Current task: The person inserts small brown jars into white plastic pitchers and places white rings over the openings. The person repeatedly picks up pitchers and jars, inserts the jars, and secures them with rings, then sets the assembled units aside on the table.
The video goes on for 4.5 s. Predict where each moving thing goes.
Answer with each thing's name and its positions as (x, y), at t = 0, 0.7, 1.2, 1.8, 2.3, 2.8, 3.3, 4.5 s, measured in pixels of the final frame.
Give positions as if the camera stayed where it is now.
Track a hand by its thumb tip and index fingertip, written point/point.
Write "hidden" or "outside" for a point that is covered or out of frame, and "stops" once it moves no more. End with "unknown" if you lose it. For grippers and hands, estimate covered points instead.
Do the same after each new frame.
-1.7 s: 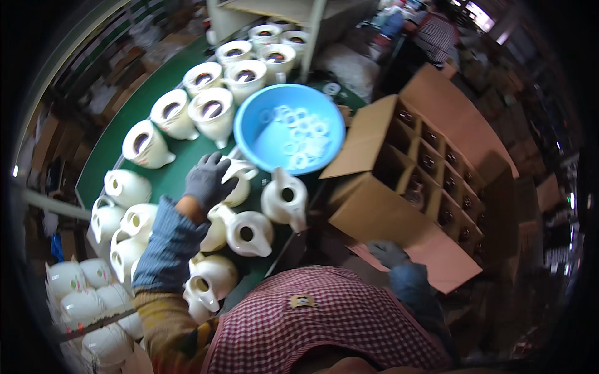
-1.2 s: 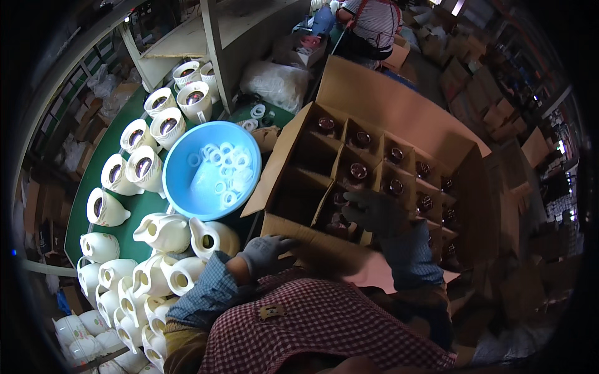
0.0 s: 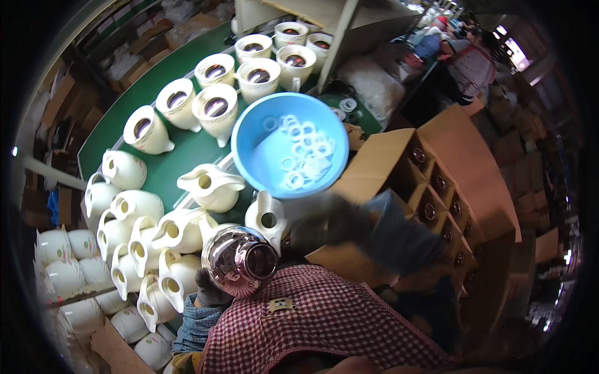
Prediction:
white plastic pitcher: (212, 188) (212, 188) (212, 188) (212, 188) (212, 188) (198, 177) (206, 241) (217, 282)
shiny brown glass jar: (239, 260) (215, 261) (209, 253) (220, 269) (204, 272) (173, 271) hidden (230, 275)
white plastic ring: hidden hidden (220, 245) (231, 253) (219, 247) (178, 241) hidden hidden
left hand: (215, 238)/(238, 214) (180, 281)/(201, 250) (181, 269)/(211, 235) (184, 277)/(220, 245) (172, 284)/(202, 248) (153, 291)/(170, 255) (161, 279)/(184, 242) (197, 259)/(221, 242)
right hand: (296, 237)/(279, 217) (283, 159)/(283, 155) (220, 230)/(218, 230) (237, 243)/(225, 234) (218, 241)/(199, 192) (208, 183)/(203, 141) (247, 249)/(234, 174) (257, 309)/(230, 245)

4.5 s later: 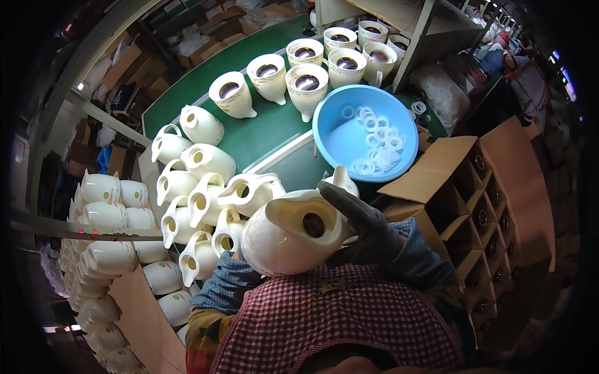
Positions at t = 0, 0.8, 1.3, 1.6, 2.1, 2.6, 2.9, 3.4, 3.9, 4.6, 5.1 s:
white plastic pitcher: (295, 232) (293, 224) (255, 110) (265, 110) (272, 105) stops
shiny brown glass jar: (314, 224) (318, 227) (250, 105) (267, 106) (271, 101) stops
shiny brown glass jar: hidden hidden hidden hidden (479, 170) (476, 165) (466, 136) (276, 209) (261, 217) (269, 213) (273, 228)
white plastic ring: hidden hidden hidden hidden hidden hidden hidden hidden (360, 171) (298, 193) (292, 210)
left hand: (277, 208)/(301, 199) (248, 213)/(271, 197) (254, 133)/(257, 120) (268, 129)/(272, 119) (279, 143)/(283, 126) (313, 227)/(318, 205) (330, 230)/(336, 198) (232, 224)/(259, 200) (221, 235)/(251, 204) (233, 225)/(267, 199) (234, 235)/(278, 208)
right hand: (329, 266)/(327, 190) (329, 254)/(328, 187) (342, 216)/(340, 184) (364, 232)/(363, 203) (509, 185)/(509, 182) (475, 161)/(480, 155) (482, 149)/(488, 119) (348, 153)/(357, 148) (359, 173)/(366, 170) (306, 178)/(293, 177) (298, 214)/(293, 190)

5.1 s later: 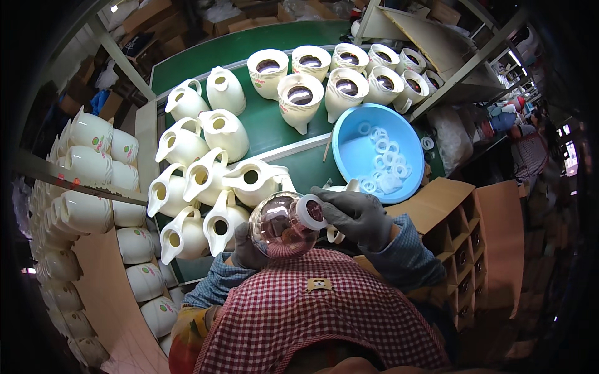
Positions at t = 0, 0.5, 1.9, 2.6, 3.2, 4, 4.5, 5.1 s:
white plastic pitcher: (226, 91) (226, 91) (248, 54) (266, 216) (267, 224) (274, 227) (275, 227) (271, 200)
shiny brown glass jar: (284, 224) (272, 222) (193, 191) (286, 210) (290, 221) (295, 228) (298, 225) (296, 197)
white plastic ring: (313, 211) (296, 198) (211, 166) hidden hidden hidden hidden hidden
left hand: (242, 223)/(289, 204) (239, 220)/(275, 204) (165, 207)/(191, 177) (264, 210)/(274, 186) (258, 212)/(274, 192) (264, 213)/(282, 197) (265, 214)/(281, 198) (233, 229)/(247, 212)
right hand: (320, 217)/(316, 192) (297, 222)/(288, 183) (303, 52)/(296, 46) (318, 236)/(306, 221) (322, 240)/(311, 226) (329, 250)/(319, 233) (331, 245)/(323, 227) (319, 232)/(316, 205)

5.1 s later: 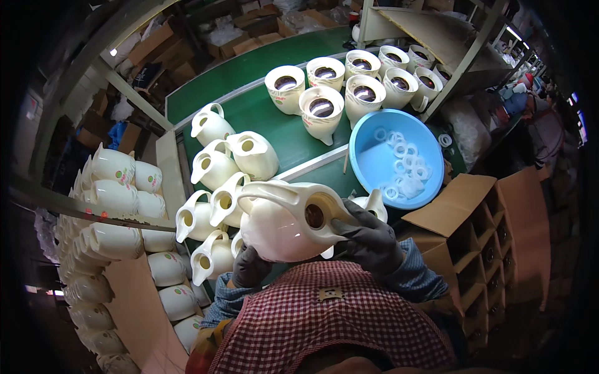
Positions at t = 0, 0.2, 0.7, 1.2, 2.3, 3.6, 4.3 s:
white plastic pitcher: (292, 221) (279, 210) (235, 93) (241, 107) (249, 104) stops
shiny brown glass jar: (314, 216) (293, 204) (236, 92) (241, 104) (247, 101) stops
shiny brown glass jar: hidden hidden hidden hidden (496, 233) hidden (295, 223)
left hand: (259, 250)/(271, 233) (246, 233)/(256, 214) (233, 116)/(238, 106) (238, 124)/(243, 113) (364, 230)/(381, 212) unknown
right hand: (340, 248)/(333, 223) (341, 242)/(340, 205) (353, 235)/(347, 215) (404, 308)/(398, 306) (493, 229)/(503, 221) (395, 190)/(398, 185) (395, 172)/(395, 164)

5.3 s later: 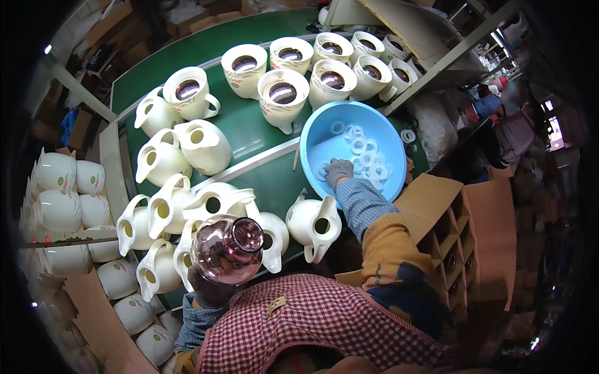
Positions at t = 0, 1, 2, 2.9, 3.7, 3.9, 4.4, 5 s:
white plastic pitcher: (204, 146) (204, 146) (213, 139) (244, 266) (247, 280) (245, 280) (247, 276) (246, 273)
shiny brown glass jar: (227, 249) (243, 253) (178, 253) (264, 263) (269, 283) (267, 282) (272, 278) (271, 276)
white plastic ring: (326, 172) (268, 245) (197, 232) hidden hidden hidden hidden hidden
left hand: (189, 263)/(220, 227) (206, 250)/(245, 229) (146, 269)/(182, 230) (241, 250)/(248, 218) (232, 250)/(257, 232) (233, 251)/(260, 234) (226, 244)/(253, 231) (218, 235)/(253, 231)
right hand: (326, 175)/(328, 170) (275, 268)/(275, 250) (226, 142)/(225, 129) (290, 296)/(290, 251) (291, 308)/(295, 266) (291, 310)/(293, 268) (292, 304)/(294, 261) (294, 302)/(294, 263)

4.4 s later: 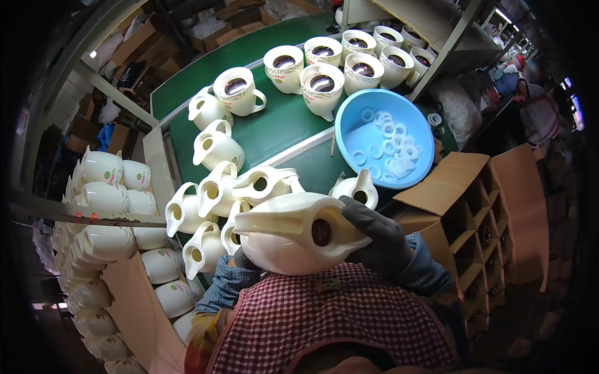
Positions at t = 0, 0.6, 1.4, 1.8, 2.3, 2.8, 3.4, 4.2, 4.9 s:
white plastic pitcher: (298, 233) (298, 230) (274, 118) (277, 106) (284, 103) stops
shiny brown glass jar: (321, 232) (320, 231) (286, 127) (278, 103) (283, 100) stops
shiny brown glass jar: hidden hidden hidden hidden (488, 230) (484, 232) (320, 198) (260, 199) (275, 212)
white plastic ring: hidden hidden hidden hidden hidden hidden hidden (368, 136) (303, 196)
left hand: (278, 209)/(302, 200) (270, 203)/(301, 200) (252, 146)/(251, 126) (278, 129)/(280, 120) (310, 144)/(324, 126) (353, 239)/(367, 219) (285, 209)/(304, 192) (233, 213)/(254, 189) (244, 222)/(275, 196)
right hand: (339, 258)/(341, 209) (341, 257)/(341, 211) (369, 209)/(370, 182) (397, 279)/(394, 270) (407, 269)/(402, 259) (483, 229)/(485, 222) (364, 164)/(347, 153) (361, 136)/(365, 136) (310, 216)/(308, 202)

